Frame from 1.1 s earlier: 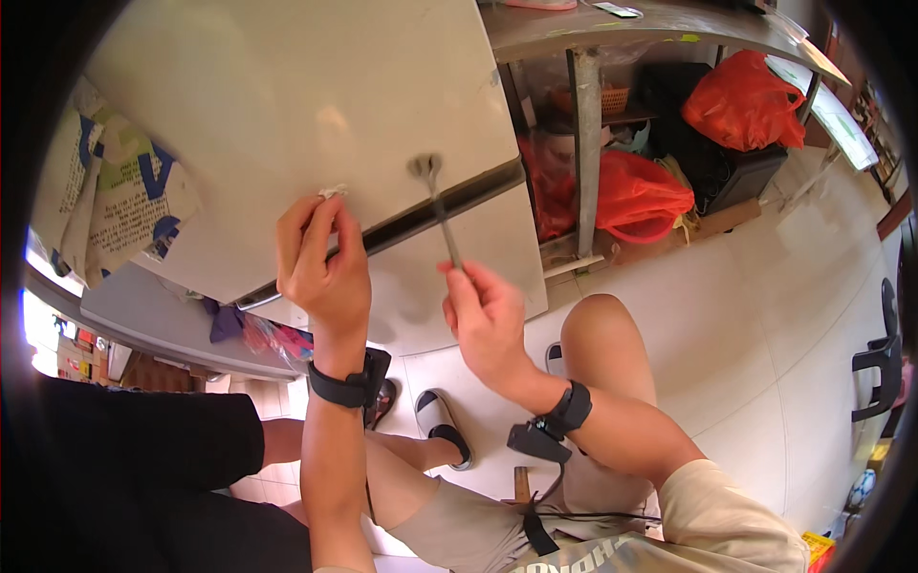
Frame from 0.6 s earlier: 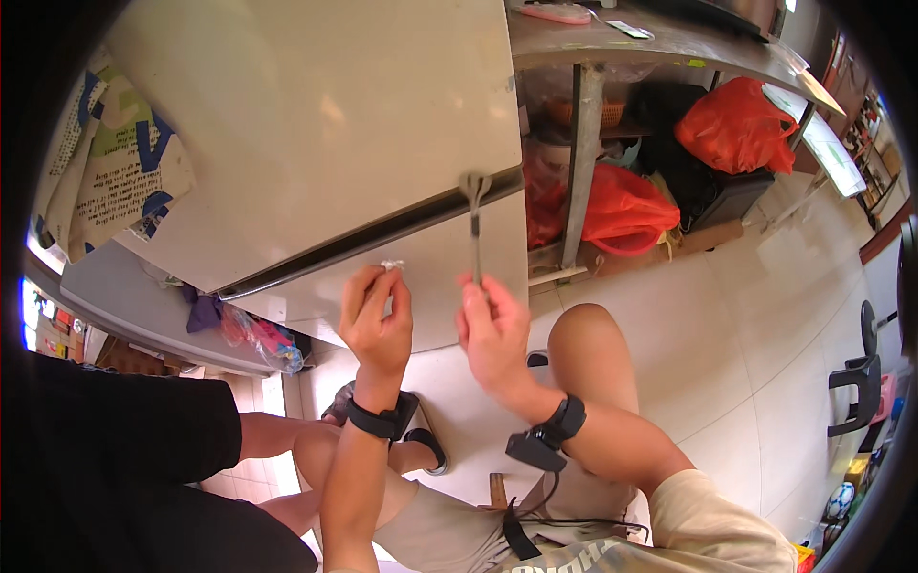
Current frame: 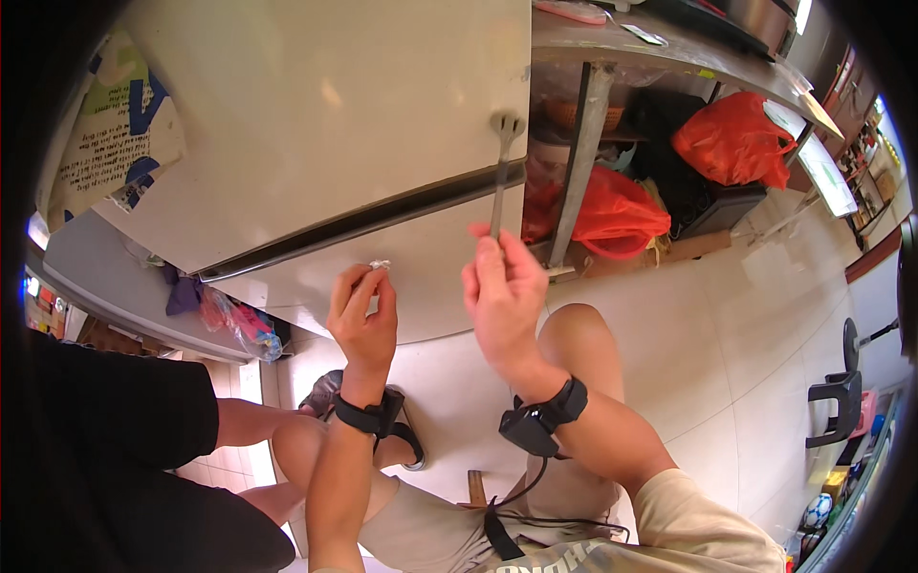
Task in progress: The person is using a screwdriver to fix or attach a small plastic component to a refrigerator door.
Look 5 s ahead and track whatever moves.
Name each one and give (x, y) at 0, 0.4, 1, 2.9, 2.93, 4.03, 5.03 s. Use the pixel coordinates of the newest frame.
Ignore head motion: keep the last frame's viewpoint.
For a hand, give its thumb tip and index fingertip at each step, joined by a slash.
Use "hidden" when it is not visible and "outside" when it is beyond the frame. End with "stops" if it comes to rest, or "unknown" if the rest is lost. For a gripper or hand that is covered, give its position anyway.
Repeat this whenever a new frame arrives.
long-handled gray tool with round head: (501, 178) (486, 193) (472, 175) (381, 256) (387, 248) (395, 249) (366, 104)
small white plastic piece: (379, 265) (386, 269) (354, 129) (344, 283) (343, 285) (198, 120) (173, 186)
left hand: (381, 278)/(382, 273) (388, 283)/(389, 278) (355, 153)/(357, 139) (352, 294)/(349, 289) (355, 296)/(352, 291) (201, 157)/(199, 131) (187, 212)/(182, 199)
right hand: (486, 243)/(467, 239) (474, 260)/(459, 255) (462, 244)/(444, 240) (409, 298)/(396, 296) (411, 292)/(398, 289) (406, 289)/(387, 293) (384, 205)/(354, 211)

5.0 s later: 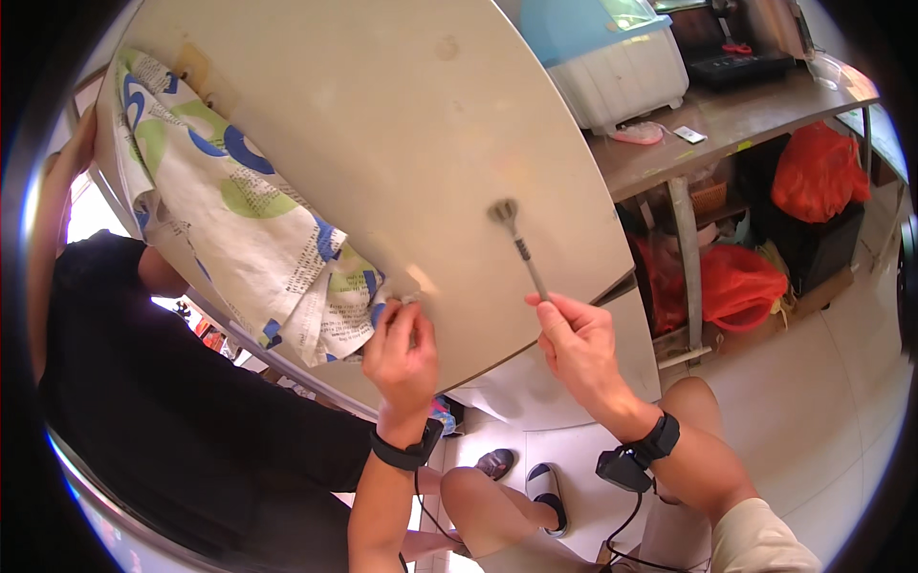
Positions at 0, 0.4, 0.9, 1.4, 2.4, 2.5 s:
long-handled gray tool with round head: (524, 254) (529, 252) (450, 344) (462, 293) (516, 254) (517, 284)
small white plastic piece: (407, 299) (410, 307) (384, 296) (400, 293) (434, 287) (435, 285)
left hand: (416, 315)/(416, 308) (415, 318)/(416, 311) (392, 310)/(389, 305) (403, 338)/(403, 330) (431, 304)/(434, 295) (433, 302)/(436, 292)
right hand: (542, 315)/(525, 319) (538, 325)/(518, 327) (476, 375)/(463, 377) (490, 338)/(480, 354) (529, 316)/(511, 328) (531, 336)/(513, 348)

